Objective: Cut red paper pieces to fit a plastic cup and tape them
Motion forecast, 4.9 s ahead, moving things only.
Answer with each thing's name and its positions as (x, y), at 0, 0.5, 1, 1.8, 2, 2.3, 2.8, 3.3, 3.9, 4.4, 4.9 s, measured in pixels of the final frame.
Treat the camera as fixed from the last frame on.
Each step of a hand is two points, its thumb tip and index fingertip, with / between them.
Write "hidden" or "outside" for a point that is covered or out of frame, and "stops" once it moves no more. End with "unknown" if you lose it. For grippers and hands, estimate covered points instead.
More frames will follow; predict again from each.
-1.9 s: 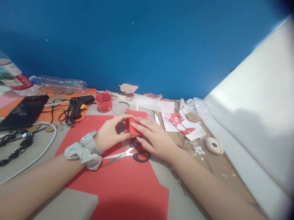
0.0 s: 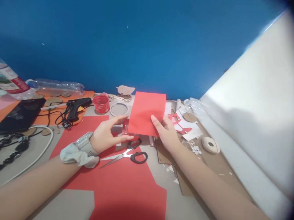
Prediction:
small red paper sheet: (147, 114) (146, 114) (148, 112) (154, 112) (153, 111) (151, 111) (144, 113) (143, 121) (141, 122) (138, 120) (139, 117)
left hand: (132, 137)/(129, 116) (132, 137)/(132, 119) (132, 138)/(130, 121) (130, 137)/(129, 122) (131, 135)/(129, 120) (131, 137)/(129, 120) (131, 138)/(127, 115) (133, 144)/(132, 125) (133, 145)/(132, 125) (132, 141)/(129, 121) (131, 145)/(124, 113)
right hand: (153, 117)/(148, 117) (152, 117)/(148, 116) (151, 121)/(148, 119) (151, 126)/(150, 129) (151, 125)/(150, 127) (151, 124)/(149, 124) (152, 118)/(148, 116) (148, 121)/(143, 117) (145, 124)/(155, 105) (135, 140)/(129, 125) (135, 144)/(128, 129)

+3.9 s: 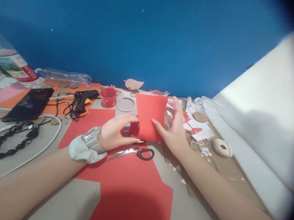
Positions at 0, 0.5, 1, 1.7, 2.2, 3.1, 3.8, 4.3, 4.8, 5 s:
small red paper sheet: (151, 117) (148, 115) (149, 113) (149, 111) (150, 111) (143, 113) (144, 116) (143, 112) (145, 114) (145, 115)
clear plastic cup with red band: (132, 128) (132, 125) (132, 127) (131, 128) (131, 127) (127, 118) (126, 115) (125, 113) (129, 120) (130, 122)
white pen with pink end: (159, 137) (159, 137) (159, 137) (159, 137) (159, 137) (159, 137) (159, 137) (159, 137) (165, 116) (162, 113)
left hand: (141, 141)/(141, 121) (140, 137)/(137, 116) (139, 141)/(134, 107) (141, 142)/(140, 105) (140, 141)/(140, 107) (137, 132)/(127, 96) (135, 123)/(128, 98) (134, 121)/(125, 97) (139, 134)/(130, 100) (139, 135)/(134, 103)
right hand: (155, 120)/(168, 100) (144, 136)/(138, 120) (143, 140)/(138, 124) (144, 144)/(137, 126) (145, 144)/(137, 126) (172, 111)/(171, 104) (156, 118)/(156, 123) unknown

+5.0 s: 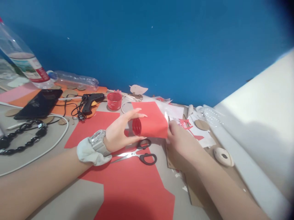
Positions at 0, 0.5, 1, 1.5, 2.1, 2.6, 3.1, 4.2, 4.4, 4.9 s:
clear plastic cup with red band: (136, 126) (139, 133) (141, 136) (144, 139) (144, 139) (145, 139) (144, 140) (139, 131) (132, 119) (132, 117)
white pen with pink end: (167, 119) (230, 102) (177, 125) (174, 127) (174, 127) (180, 127) (179, 130) (194, 127) (195, 126) (187, 143)
left hand: (144, 139)/(141, 109) (145, 143)/(149, 121) (145, 146)/(152, 119) (146, 147)/(154, 124) (147, 148)/(155, 125) (145, 147)/(154, 126) (145, 147)/(157, 125) (145, 141)/(148, 114) (142, 128)/(132, 99) (140, 122)/(132, 101)
right hand: (165, 129)/(164, 128) (210, 103)/(206, 103) (160, 119)/(164, 129) (153, 123)/(159, 132) (153, 123)/(158, 132) (162, 119)/(165, 130) (155, 125)/(158, 134) (186, 114)/(176, 125) (183, 117)/(176, 123) (177, 128)/(167, 123)

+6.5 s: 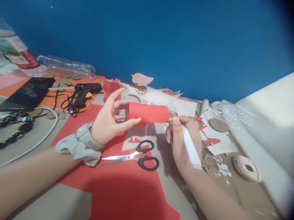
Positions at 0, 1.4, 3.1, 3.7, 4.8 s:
small red paper sheet: (148, 113) (157, 117) (149, 112) (152, 125) (153, 126)
clear plastic cup with red band: (127, 114) (132, 119) (127, 115) (132, 122) (133, 124)
white pen with pink end: (189, 145) (183, 153) (207, 172) (196, 158) (197, 157)
left hand: (139, 120)/(124, 89) (146, 126)/(134, 99) (141, 119)/(129, 98) (145, 129)/(138, 104) (145, 132)/(139, 105)
right hand: (175, 117)/(171, 123) (155, 126)/(157, 143) (190, 140)/(180, 132) (163, 130)/(163, 139) (163, 129)/(165, 141)

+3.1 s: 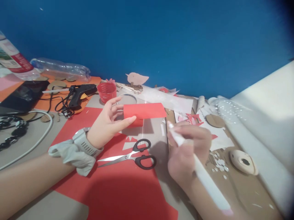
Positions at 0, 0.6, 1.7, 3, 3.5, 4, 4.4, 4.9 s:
small red paper sheet: (144, 111) (147, 124) (148, 125) (145, 111) (145, 112) (143, 110) (145, 119) (147, 114)
clear plastic cup with red band: (122, 115) (127, 122) (128, 123) (124, 115) (121, 115) (120, 113) (127, 121) (123, 117)
white pen with pink end: (198, 168) (189, 154) (190, 154) hidden hidden (204, 197) (189, 147) (200, 144)
left hand: (135, 118)/(124, 98) (140, 128)/(133, 103) (140, 132)/(134, 105) (134, 115)/(124, 99) (134, 118)/(123, 98) (132, 119)/(122, 97) (139, 128)/(128, 102) (137, 127)/(127, 98)
right hand: (182, 137)/(173, 129) (157, 128)/(158, 137) (157, 128)/(160, 139) unknown

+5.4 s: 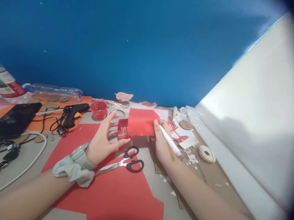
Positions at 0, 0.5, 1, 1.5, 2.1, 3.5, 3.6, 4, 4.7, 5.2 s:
small red paper sheet: (143, 122) (142, 123) (144, 122) (147, 121) (136, 124) (145, 122) (144, 121) (142, 123) (125, 121) (124, 126)
white pen with pink end: (169, 140) (168, 141) (170, 139) (171, 137) (163, 141) (170, 140) (170, 140) (169, 141) (168, 129) (164, 134)
left hand: (127, 138)/(117, 111) (127, 136)/(121, 117) (128, 137)/(124, 122) (128, 135)/(127, 123) (126, 137)/(125, 121) (124, 136)/(118, 120) (123, 135)/(117, 121) (121, 132)/(115, 114) (118, 127)/(118, 131) (124, 132)/(123, 135)

